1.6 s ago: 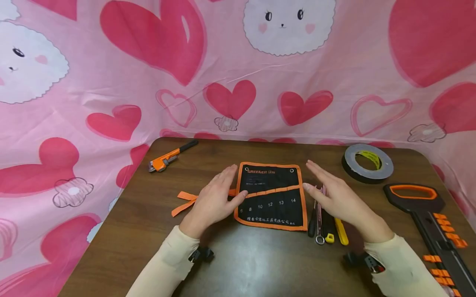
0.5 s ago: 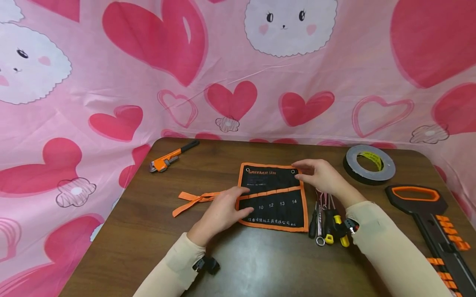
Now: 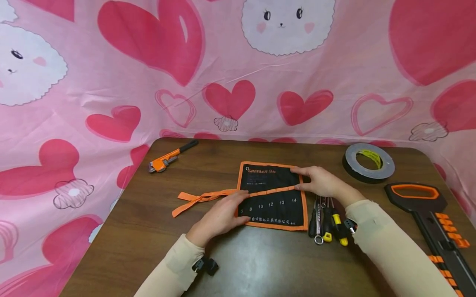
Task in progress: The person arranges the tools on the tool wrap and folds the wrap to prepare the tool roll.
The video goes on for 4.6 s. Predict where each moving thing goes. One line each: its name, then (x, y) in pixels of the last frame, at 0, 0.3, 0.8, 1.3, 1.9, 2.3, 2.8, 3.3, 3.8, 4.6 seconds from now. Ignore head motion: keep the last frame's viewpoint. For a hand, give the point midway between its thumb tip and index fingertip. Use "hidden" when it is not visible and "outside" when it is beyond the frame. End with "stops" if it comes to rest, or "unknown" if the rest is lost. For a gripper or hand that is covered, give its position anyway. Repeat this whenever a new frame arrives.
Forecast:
left hand: (251, 208) (249, 208) (247, 201) (246, 196) (248, 189) (246, 188) (242, 201) (245, 207) (244, 202) (246, 191)
right hand: (293, 179) (293, 182) (296, 186) (299, 192) (302, 200) (303, 199) (293, 185) (291, 190) (296, 197) (296, 212)

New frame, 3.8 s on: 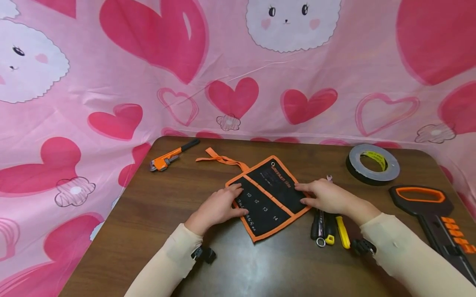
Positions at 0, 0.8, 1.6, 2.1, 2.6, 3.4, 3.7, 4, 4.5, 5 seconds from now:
left hand: (246, 202) (248, 191) (247, 195) (246, 206) (250, 200) unknown
right hand: (298, 198) (298, 213) (297, 203) (291, 197) (296, 203) (299, 202) (298, 202) (298, 200) (307, 198) (317, 202)

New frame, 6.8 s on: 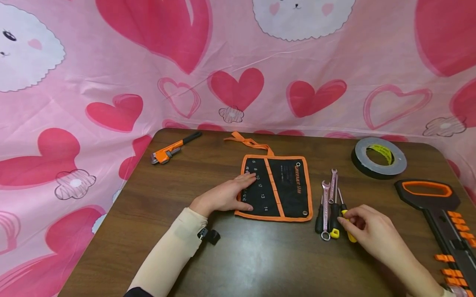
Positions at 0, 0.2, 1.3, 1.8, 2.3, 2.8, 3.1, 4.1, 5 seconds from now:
black screwdriver with yellow end cap: (334, 212) (334, 212) (337, 204) (339, 200) (334, 199) (332, 199) (331, 202) (322, 207) (306, 207)
right hand: (345, 224) (341, 224) (353, 219) (357, 216) (351, 211) (351, 205) (351, 205) (338, 208) (317, 209)

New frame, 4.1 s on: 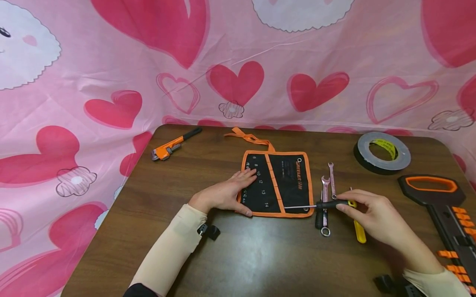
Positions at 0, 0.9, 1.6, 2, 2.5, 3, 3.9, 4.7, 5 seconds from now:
black screwdriver with yellow end cap: (321, 205) (304, 206) (300, 207) (296, 207) (293, 206) stops
right hand: (340, 205) (318, 206) (312, 207) (307, 207) (303, 205) (301, 205) (301, 201) (298, 205) (299, 204)

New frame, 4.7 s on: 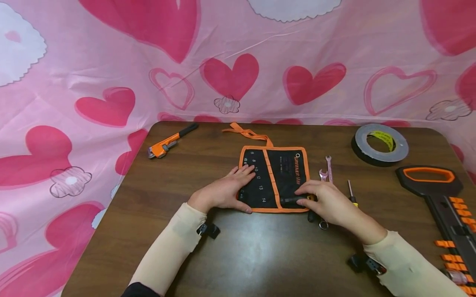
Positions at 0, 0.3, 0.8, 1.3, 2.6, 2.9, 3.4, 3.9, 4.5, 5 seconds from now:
left hand: (256, 193) (264, 199) stops

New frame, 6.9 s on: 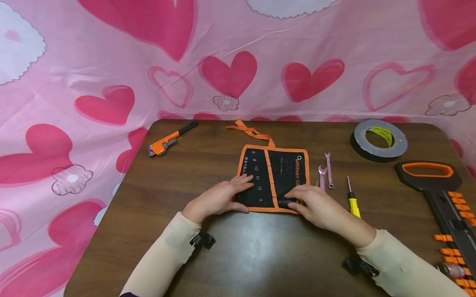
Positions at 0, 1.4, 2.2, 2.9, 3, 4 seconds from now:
large silver combination wrench: (322, 181) (322, 181) (321, 195) (322, 197) (322, 197) (337, 193)
right hand: (287, 204) (325, 197) (324, 205) (326, 209) (326, 209) (340, 195)

